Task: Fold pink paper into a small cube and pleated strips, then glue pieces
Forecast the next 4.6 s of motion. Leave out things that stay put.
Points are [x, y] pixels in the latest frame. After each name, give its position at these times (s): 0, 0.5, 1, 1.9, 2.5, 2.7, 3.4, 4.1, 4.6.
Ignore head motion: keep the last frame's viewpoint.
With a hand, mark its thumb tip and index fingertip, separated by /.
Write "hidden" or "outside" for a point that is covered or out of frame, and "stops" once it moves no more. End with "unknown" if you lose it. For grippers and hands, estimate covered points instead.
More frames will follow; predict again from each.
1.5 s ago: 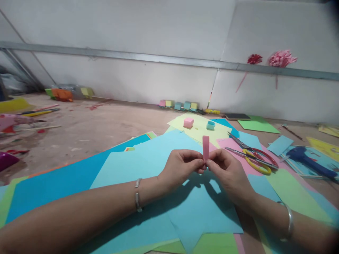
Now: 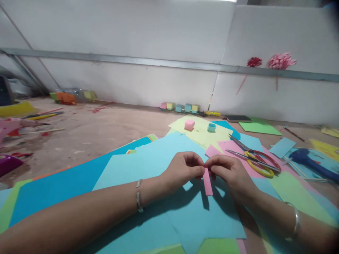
narrow pink pleated paper strip: [208, 181] [207, 182] [205, 176] [204, 160] [207, 173] [208, 175] [207, 178] [207, 159] [205, 165]
left hand: [208, 171]/[203, 169] [208, 173]/[206, 170] [209, 166]/[203, 164] [208, 168]/[203, 166] [206, 173]/[205, 168] [207, 170]/[206, 168] [208, 169]/[206, 170] [213, 163]/[208, 164] [205, 172]/[204, 168]
right hand: [210, 168]/[206, 169] [208, 169]/[209, 169] [210, 167]/[204, 170] [205, 167]/[205, 166] [210, 169]/[207, 170] [212, 167]/[208, 170] [210, 167]/[209, 171] [206, 163]/[212, 165] [204, 169]/[206, 166]

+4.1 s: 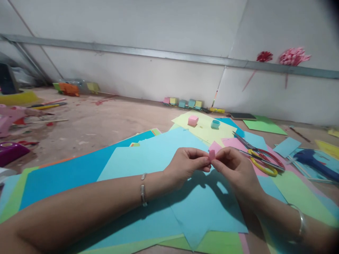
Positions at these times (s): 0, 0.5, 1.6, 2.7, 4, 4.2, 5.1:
narrow pink pleated paper strip: [212, 155] [209, 161] [209, 165] [208, 161] [207, 161] [209, 161] [211, 161]
left hand: [218, 159]/[213, 160] [210, 167]/[208, 163] [214, 162]/[209, 159] [207, 160]/[213, 159] [213, 159]/[207, 158] [213, 160]/[208, 158] [211, 163]/[210, 161]
right hand: [211, 159]/[216, 161] [208, 164]/[210, 162] [215, 163]/[209, 168] [209, 160]/[210, 163] [211, 162]/[205, 163] [210, 160]/[209, 163] [210, 161]/[211, 163]

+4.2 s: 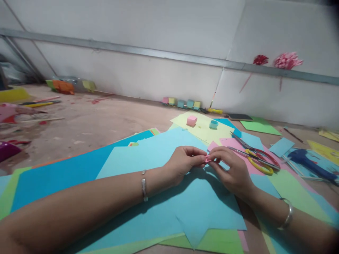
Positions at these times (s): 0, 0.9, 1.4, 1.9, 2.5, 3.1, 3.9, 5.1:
narrow pink pleated paper strip: [208, 159] [210, 160] [202, 173] [189, 179] [199, 141] stops
pink rectangular paper piece: [213, 145] [213, 145] [213, 145] [213, 145] [213, 145] [216, 148] [198, 164] [209, 168]
left hand: [212, 159]/[208, 157] [210, 162]/[210, 160] [208, 175]/[205, 178] [214, 179]/[199, 186] [200, 137]/[192, 153] [198, 136]/[195, 150] [195, 155]/[204, 146] [194, 165]/[193, 171]
right hand: [210, 159]/[208, 161] [209, 160]/[210, 162] [212, 173]/[222, 182] [217, 187]/[220, 190] [222, 146]/[220, 147] [227, 155]/[222, 158] [211, 157]/[207, 149] [216, 161]/[214, 166]

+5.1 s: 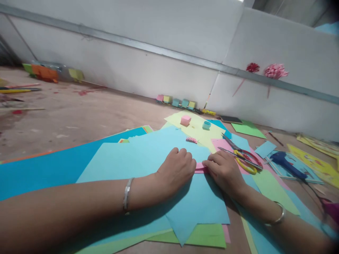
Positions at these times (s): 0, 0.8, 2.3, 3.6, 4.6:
pink rectangular paper piece: [200, 167] [200, 169] [198, 170] [201, 170] [184, 186]
left hand: [186, 164]/[185, 170] [181, 166]/[182, 174] [190, 173]/[184, 175] [201, 174]/[190, 170] [212, 174]/[200, 186]
right hand: [207, 161]/[205, 165] [209, 163]/[209, 172] [212, 170]/[209, 175] [211, 165]/[205, 168] [207, 162]/[205, 164]

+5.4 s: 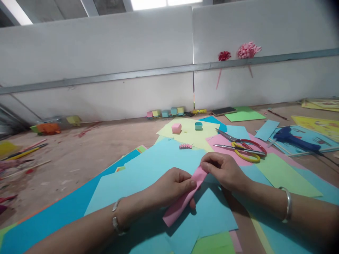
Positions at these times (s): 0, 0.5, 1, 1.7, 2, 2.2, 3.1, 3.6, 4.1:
pink rectangular paper piece: [185, 198] [201, 168] [198, 157] [195, 160] [195, 164] [194, 167] [192, 171] [195, 170] [191, 172]
left hand: [202, 184]/[193, 201] [196, 180]/[192, 191] [187, 159]/[186, 167] [182, 162]/[182, 164] [181, 166]/[182, 169] [180, 168]/[182, 171] [174, 174]/[180, 177] [179, 178]/[198, 175] [172, 182]/[169, 195]
right hand: [203, 165]/[201, 170] [211, 151]/[210, 155] [210, 146]/[214, 152] [208, 152]/[210, 154] [209, 155]/[210, 155] [210, 159]/[207, 160] [210, 163]/[208, 168] stops

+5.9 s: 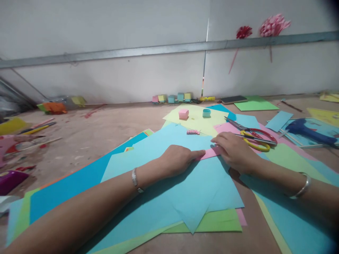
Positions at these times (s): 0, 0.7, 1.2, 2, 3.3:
pink rectangular paper piece: [208, 153] [208, 146] [207, 147] [206, 139] [201, 147]
left hand: [195, 158]/[203, 152] [200, 148]/[200, 153] [196, 147]/[197, 151] [184, 134]/[185, 140] [192, 146]/[197, 141]
right hand: [218, 144]/[212, 143] [219, 135]/[216, 137] [217, 138]/[216, 139] [225, 133]/[224, 127] [207, 151]/[204, 143]

